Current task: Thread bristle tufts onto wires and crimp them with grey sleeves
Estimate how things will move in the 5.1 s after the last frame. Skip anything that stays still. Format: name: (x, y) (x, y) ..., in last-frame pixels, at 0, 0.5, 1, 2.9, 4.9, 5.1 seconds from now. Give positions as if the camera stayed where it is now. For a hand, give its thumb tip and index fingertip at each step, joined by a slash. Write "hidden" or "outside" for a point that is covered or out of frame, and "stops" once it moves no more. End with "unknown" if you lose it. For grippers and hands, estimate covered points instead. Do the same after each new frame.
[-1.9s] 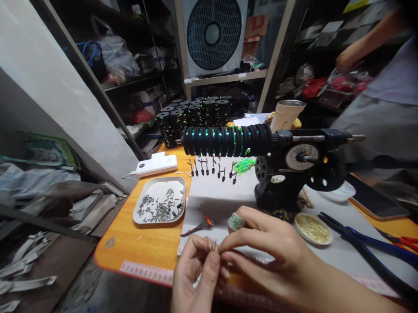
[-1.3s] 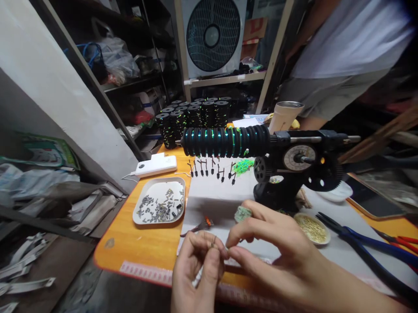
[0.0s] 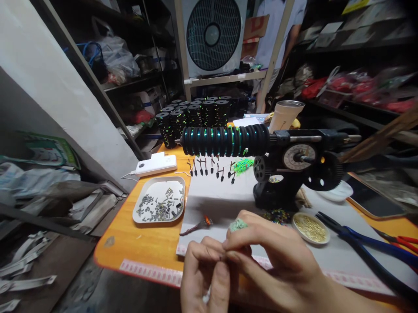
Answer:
right hand: (233, 252)/(228, 258) (231, 243)/(231, 258) (233, 248)/(233, 262) (228, 261)/(224, 275) unknown

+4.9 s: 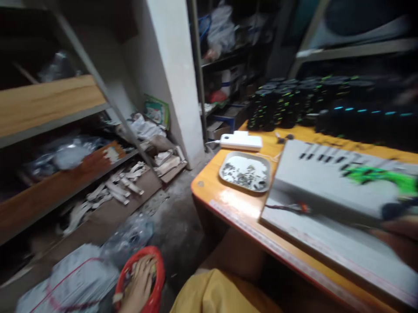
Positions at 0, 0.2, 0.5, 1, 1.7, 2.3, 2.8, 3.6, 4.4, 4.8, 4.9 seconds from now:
small black cylindrical piece: hidden hidden hidden (256, 174) (381, 219) (382, 220) (381, 221) (387, 223) (386, 226) (381, 226) (380, 226)
left hand: (154, 269)/(161, 258) (188, 240)/(200, 237) (239, 175)/(250, 173) (267, 175)/(268, 180) (397, 220)/(360, 213) (400, 221)/(365, 213) (398, 223)/(370, 216) (413, 232)/(365, 215) (408, 234)/(363, 217) (396, 233)/(358, 217) (395, 233)/(357, 217)

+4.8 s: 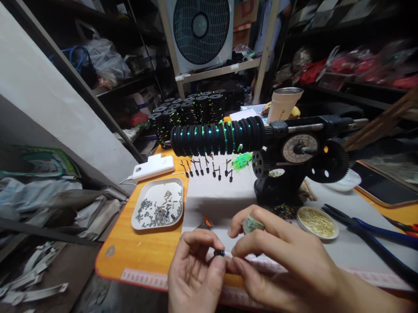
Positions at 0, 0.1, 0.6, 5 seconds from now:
left hand: (228, 254)/(212, 243) (227, 254)/(212, 243) (225, 256)/(217, 255) unknown
right hand: (243, 252)/(239, 264) (243, 251)/(239, 265) (229, 280)/(218, 251) outside/(277, 271)

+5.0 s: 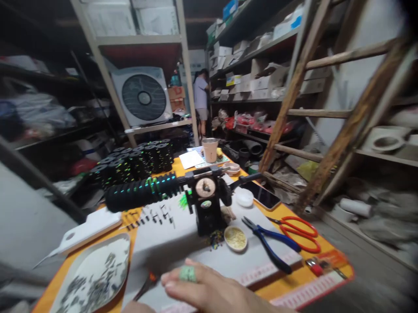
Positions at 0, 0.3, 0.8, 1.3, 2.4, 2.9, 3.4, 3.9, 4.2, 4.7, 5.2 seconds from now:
round grey bristle tuft on a stem: hidden hidden hidden hidden (89, 233) (117, 278) (128, 284) (141, 291) (130, 289) (128, 293) (139, 283)
round grey bristle tuft on a stem: hidden hidden hidden hidden (106, 233) (156, 267) (165, 253) (164, 260) (161, 264) (160, 266) (160, 271)
right hand: outside/(170, 294) (159, 310)/outside unknown

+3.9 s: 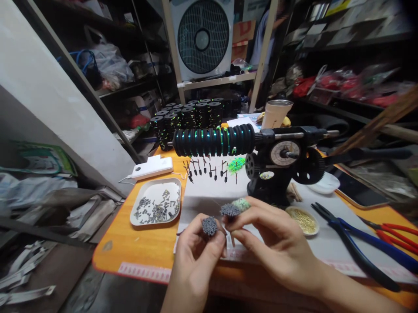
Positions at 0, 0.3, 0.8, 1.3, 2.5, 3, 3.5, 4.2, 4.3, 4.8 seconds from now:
round grey bristle tuft on a stem: (209, 226) (198, 220) (195, 222) (205, 218) (203, 214) (201, 215) (198, 216) (204, 225) (204, 225) (204, 230)
round grey bristle tuft on a stem: (230, 210) (225, 212) (223, 212) (222, 217) (220, 214) (213, 211) (213, 211) (214, 221) (216, 218) (213, 217)
left hand: (224, 229)/(224, 235) (216, 227)/(215, 226) (211, 223)/(211, 225) (220, 222)/(215, 238) (219, 220)/(207, 239) (216, 222)/(219, 225) (219, 219)/(211, 234) (227, 228)/(218, 243) (228, 230)/(220, 244) (231, 234)/(223, 245)
right hand: (234, 230)/(233, 238) (231, 229)/(229, 238) (229, 229)/(228, 238) (236, 231)/(226, 238) (234, 229)/(224, 234) (229, 230)/(225, 235) (236, 223)/(229, 227) (235, 230)/(224, 229) stops

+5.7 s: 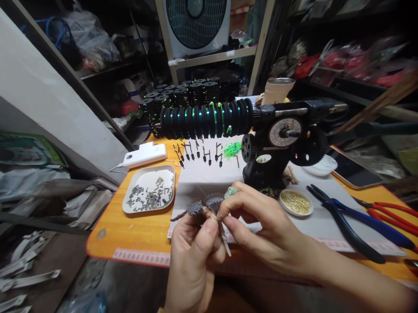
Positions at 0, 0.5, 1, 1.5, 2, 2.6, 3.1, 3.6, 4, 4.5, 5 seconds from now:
round grey bristle tuft on a stem: (195, 209) (196, 209) (198, 209) (188, 208) (192, 210) (198, 209) (202, 209) (202, 207) (204, 208) (206, 211) (208, 211)
round grey bristle tuft on a stem: (214, 204) (213, 202) (212, 200) (212, 198) (218, 209) (228, 223) (237, 221) (240, 219) (239, 220) (240, 221) (239, 224)
left hand: (221, 215)/(213, 221) (222, 210)/(212, 226) (218, 215)/(210, 228) (201, 209)/(204, 213) (207, 212)/(209, 215) (210, 214)/(212, 221) (214, 212)/(215, 225) (218, 210)/(220, 228) (218, 211)/(217, 224) (220, 212)/(221, 221) (221, 213)/(222, 224)
right hand: (227, 218)/(224, 224) (227, 217)/(223, 225) (227, 213)/(222, 218) (231, 209)/(228, 216) (222, 225)/(214, 193) (223, 225)/(220, 228) (226, 219)/(230, 224) (229, 214)/(231, 221) (227, 215)/(233, 222) (227, 215)/(232, 224) (228, 215)/(231, 227)

